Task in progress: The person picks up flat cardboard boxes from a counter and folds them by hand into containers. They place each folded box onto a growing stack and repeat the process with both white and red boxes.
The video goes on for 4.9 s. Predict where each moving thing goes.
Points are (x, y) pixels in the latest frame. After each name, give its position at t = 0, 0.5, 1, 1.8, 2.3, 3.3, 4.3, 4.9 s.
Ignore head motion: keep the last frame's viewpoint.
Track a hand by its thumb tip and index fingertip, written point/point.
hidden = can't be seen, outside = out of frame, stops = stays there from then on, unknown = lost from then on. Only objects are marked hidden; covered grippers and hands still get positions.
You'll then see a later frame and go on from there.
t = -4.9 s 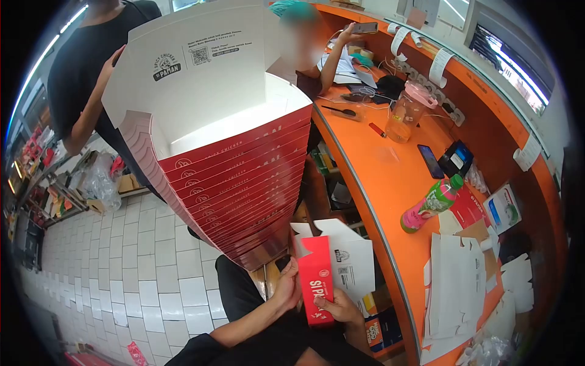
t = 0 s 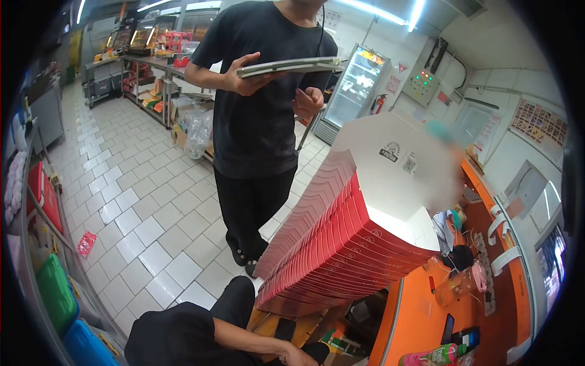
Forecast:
red and white cardboard box: hidden hidden hidden (321, 364) (342, 363) outside (311, 365) (326, 358)

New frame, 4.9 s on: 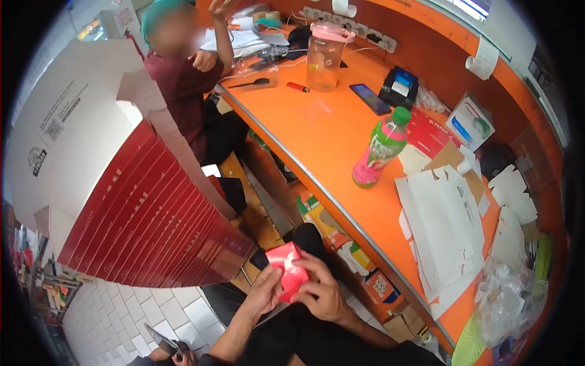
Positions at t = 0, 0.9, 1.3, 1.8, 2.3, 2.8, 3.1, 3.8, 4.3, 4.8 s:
red and white cardboard box: (287, 273) (292, 260) (318, 218) hidden (54, 145) (68, 129) (76, 128) (56, 155) (55, 151) (79, 135)
left hand: (274, 266)/(286, 256) (296, 264)/(306, 262) outside/(353, 355) unknown
right hand: (292, 299)/(298, 292) (304, 283)/(301, 273) (404, 265)/(430, 239) (293, 80)/outside (98, 72)/(100, 41) (121, 94)/(126, 66) (101, 77)/(118, 58) (28, 188)/(36, 163) (33, 207)/(35, 196) (91, 81)/(114, 69)

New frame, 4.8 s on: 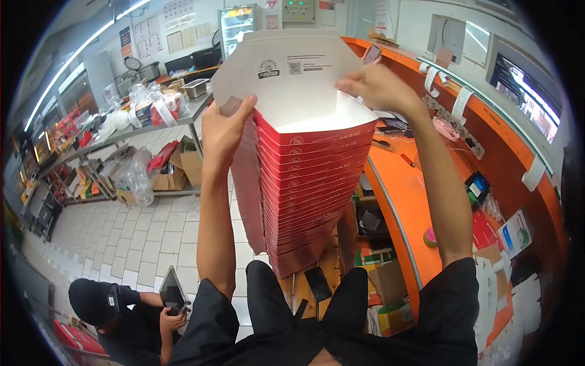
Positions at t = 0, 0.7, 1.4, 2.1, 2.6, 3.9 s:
red and white cardboard box: (484, 297) (484, 297) (484, 297) (480, 289) (516, 273) (336, 271)
left hand: (253, 96)/(247, 94) (261, 98)/(236, 78) unknown
right hand: (340, 79)/(347, 82) (371, 126)/(359, 104) unknown

